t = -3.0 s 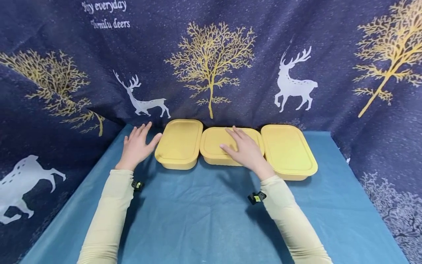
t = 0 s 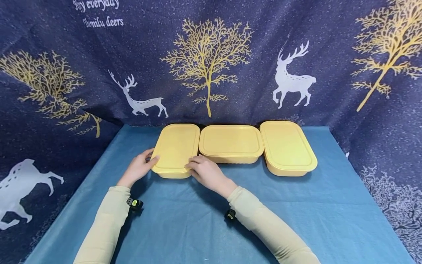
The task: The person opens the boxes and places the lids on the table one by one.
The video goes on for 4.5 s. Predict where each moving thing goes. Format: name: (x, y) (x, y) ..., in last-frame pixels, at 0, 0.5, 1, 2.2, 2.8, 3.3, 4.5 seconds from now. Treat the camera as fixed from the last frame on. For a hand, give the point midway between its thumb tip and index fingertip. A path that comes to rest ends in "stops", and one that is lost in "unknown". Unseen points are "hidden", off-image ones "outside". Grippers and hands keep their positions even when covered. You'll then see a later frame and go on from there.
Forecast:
yellow plastic box: (173, 174) (172, 174) (172, 174) (169, 176) (171, 174) (168, 174) (165, 169)
yellow plastic lid: (175, 147) (174, 147) (174, 147) (169, 148) (169, 148) (167, 149) (164, 149)
left hand: (155, 152) (152, 151) (153, 155) (142, 154) (142, 157) (138, 155) (133, 154)
right hand: (185, 170) (182, 169) (189, 163) (173, 167) (184, 154) (180, 159) (181, 158)

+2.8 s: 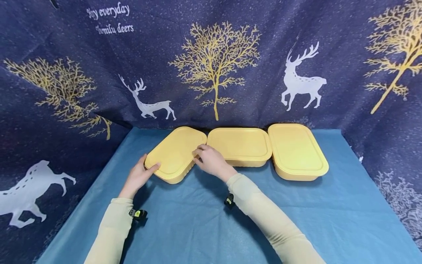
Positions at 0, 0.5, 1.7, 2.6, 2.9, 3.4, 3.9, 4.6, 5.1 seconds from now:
yellow plastic box: (178, 177) (175, 177) (172, 172) (171, 167) (172, 167) (170, 165) (169, 162) stops
yellow plastic lid: (176, 150) (174, 151) (171, 151) (172, 148) (172, 148) (171, 146) (170, 144) stops
left hand: (150, 159) (147, 157) (142, 156) (141, 151) (142, 154) (142, 152) (143, 147) (143, 143) (137, 144)

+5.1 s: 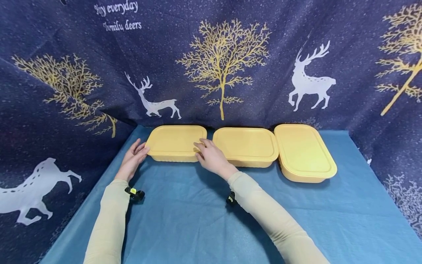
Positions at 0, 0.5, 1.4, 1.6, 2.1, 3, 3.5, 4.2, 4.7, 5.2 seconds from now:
left hand: (142, 143) (154, 152) stops

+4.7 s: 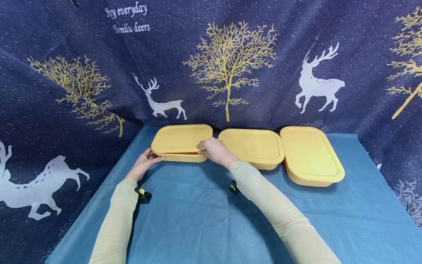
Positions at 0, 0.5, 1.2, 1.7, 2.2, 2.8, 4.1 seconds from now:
left hand: (160, 152) (160, 152) (160, 151) (150, 146) (157, 141) (161, 143) (157, 136)
right hand: (196, 150) (196, 150) (196, 147) (197, 144) (201, 143) (200, 145) (201, 136)

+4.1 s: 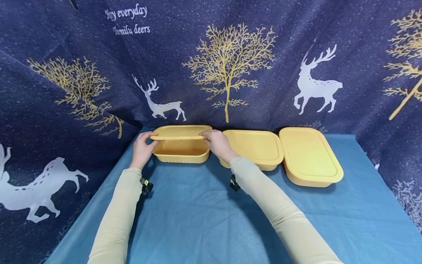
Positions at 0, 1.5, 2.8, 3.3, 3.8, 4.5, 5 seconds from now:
yellow plastic lid: (181, 132) (178, 117) (169, 128) (168, 145) (164, 164) (163, 180) (163, 186)
left hand: (157, 137) (150, 119) (134, 118) (133, 126) (134, 142) (137, 158) (141, 164)
right hand: (200, 137) (202, 119) (198, 126) (194, 135) (190, 150) (187, 164) (187, 169)

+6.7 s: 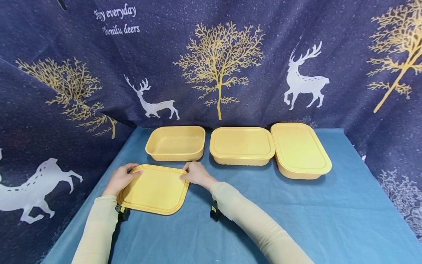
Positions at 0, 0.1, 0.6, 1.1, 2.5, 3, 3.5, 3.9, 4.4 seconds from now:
left hand: (138, 168) (138, 168) (139, 169) (141, 169) (199, 172) (204, 160) (209, 151) (217, 148) (221, 153)
right hand: (180, 176) (180, 176) (180, 176) (181, 174) (242, 181) (254, 170) (261, 155) (259, 150) (258, 155)

